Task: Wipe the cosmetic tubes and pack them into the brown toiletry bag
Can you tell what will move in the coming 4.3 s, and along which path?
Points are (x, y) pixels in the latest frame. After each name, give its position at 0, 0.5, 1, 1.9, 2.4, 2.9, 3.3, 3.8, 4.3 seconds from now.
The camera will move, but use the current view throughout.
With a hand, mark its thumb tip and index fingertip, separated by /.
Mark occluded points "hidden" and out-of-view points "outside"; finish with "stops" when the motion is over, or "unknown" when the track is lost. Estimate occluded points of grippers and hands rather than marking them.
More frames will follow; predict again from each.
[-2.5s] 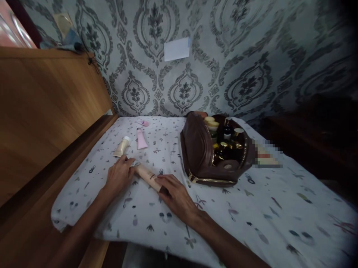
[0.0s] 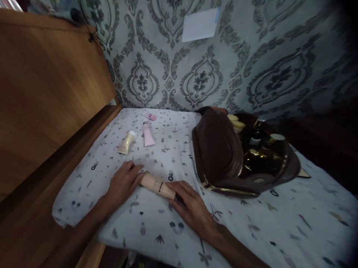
large peach tube: (158, 186) (153, 185) (162, 175) (197, 174) (254, 187) outside outside (305, 151) (265, 144)
white wipe: (141, 171) (168, 193) (129, 168) (168, 179) (198, 166) (247, 183) (247, 183) (243, 180) (232, 174)
left hand: (142, 173)/(144, 168) (161, 196)/(168, 194) (125, 157)/(127, 156) (171, 175)/(167, 164) (197, 167)/(199, 153) (256, 179)/(262, 164) (252, 179)/(256, 165) (248, 179)/(253, 165) (237, 173)/(252, 158)
right hand: (171, 198)/(164, 186) (171, 193)/(168, 185) (187, 186)/(180, 188) (216, 208)/(204, 195) (302, 242)/(256, 214) outside outside (337, 159)/(291, 144) (280, 145)/(259, 136)

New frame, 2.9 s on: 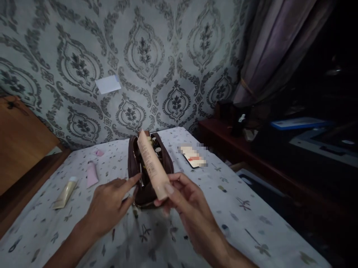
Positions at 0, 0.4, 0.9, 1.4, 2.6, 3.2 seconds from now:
large peach tube: (153, 165) (155, 159) (143, 163) (139, 161) hidden hidden
white wipe: (128, 196) (132, 195) (131, 193) (121, 193) (121, 190) (122, 183)
left hand: (134, 189)/(141, 176) (135, 190)/(140, 177) (134, 191)/(139, 178) (128, 189)/(132, 174) (127, 171)/(130, 163) (126, 174)/(130, 168)
right hand: (164, 184)/(162, 183) (164, 168)/(164, 165) (144, 165)/(141, 159) (139, 161)/(136, 156) (142, 156)/(135, 159) (146, 159)/(143, 158)

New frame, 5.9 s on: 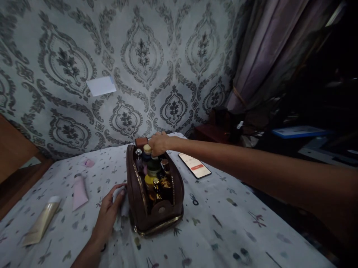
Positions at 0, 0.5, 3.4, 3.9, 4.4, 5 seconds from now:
white wipe: (119, 197) (120, 210) (95, 224) (74, 206) (75, 220) (76, 242)
plain pink tube: (79, 192) (79, 192) (79, 192) (79, 192) (78, 187) (93, 221)
left hand: (124, 190)/(126, 182) (127, 193)/(126, 183) (99, 208)/(102, 202) (78, 203)/(82, 196) (82, 196)/(72, 192) (89, 235)/(87, 223)

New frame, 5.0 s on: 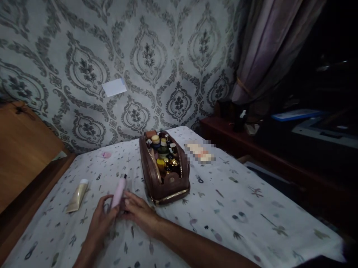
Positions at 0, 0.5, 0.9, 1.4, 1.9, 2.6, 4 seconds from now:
white wipe: (108, 206) (99, 196) (108, 192) (108, 204) (110, 201) hidden hidden
plain pink tube: (119, 194) (125, 204) (121, 217) (118, 208) (122, 203) (118, 206) (122, 211)
left hand: (117, 201)/(113, 196) (102, 190)/(105, 184) (112, 184)/(116, 185) (96, 186)/(114, 181) (119, 190)/(112, 185) (84, 186)/(84, 190) (105, 157)/(106, 155)
right hand: (126, 201)/(123, 191) (123, 205)/(122, 191) (115, 214)/(113, 204) (119, 204)/(118, 197) (123, 207)/(121, 192) (128, 212)/(119, 210) (131, 215)/(119, 211)

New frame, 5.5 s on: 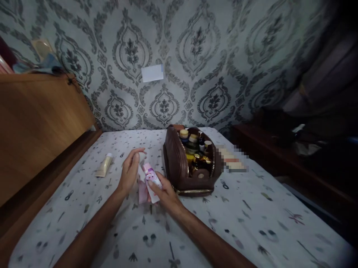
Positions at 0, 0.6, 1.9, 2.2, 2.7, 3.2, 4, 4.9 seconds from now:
white wipe: (139, 165) (141, 181) (146, 179) (146, 176) (149, 176) (146, 181) (128, 165) (145, 177)
white and purple tube with pink cap: (152, 182) (148, 183) (154, 183) (154, 183) (153, 185) (149, 185) (143, 176) (144, 169)
left hand: (138, 153)/(145, 151) (148, 159)/(152, 167) (149, 169)/(152, 160) (149, 172)/(148, 171) (150, 176)/(153, 165) (149, 172)/(152, 174) (129, 160)/(132, 157) (146, 181)/(154, 173)
right hand: (148, 181)/(147, 181) (149, 186)/(147, 180) (157, 174)/(150, 174) (156, 175)/(150, 174) (156, 175)/(149, 172) (150, 179)/(151, 168) (154, 177)/(157, 175) (155, 177)/(159, 174)

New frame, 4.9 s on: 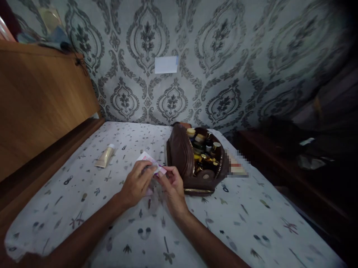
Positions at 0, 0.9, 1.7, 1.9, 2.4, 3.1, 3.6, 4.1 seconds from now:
white wipe: (150, 170) (146, 167) (144, 173) (143, 175) (134, 166) (143, 170) (136, 168) (157, 176)
white and purple tube with pink cap: (150, 163) (148, 164) (154, 161) (153, 161) (144, 169) (151, 166) (148, 172) (150, 171)
left hand: (150, 175)/(159, 168) (145, 174)/(156, 165) (148, 169)/(150, 161) (147, 169)/(149, 163) (135, 157)/(135, 150) (143, 167)/(147, 159) (137, 162)/(141, 155) (152, 182)/(162, 177)
right hand: (160, 172)/(163, 169) (156, 172)/(155, 173) (159, 172)/(156, 169) (159, 172)/(157, 169) (151, 177)/(150, 176) (150, 178)/(154, 167) (150, 180)/(149, 169) (153, 182)/(158, 168)

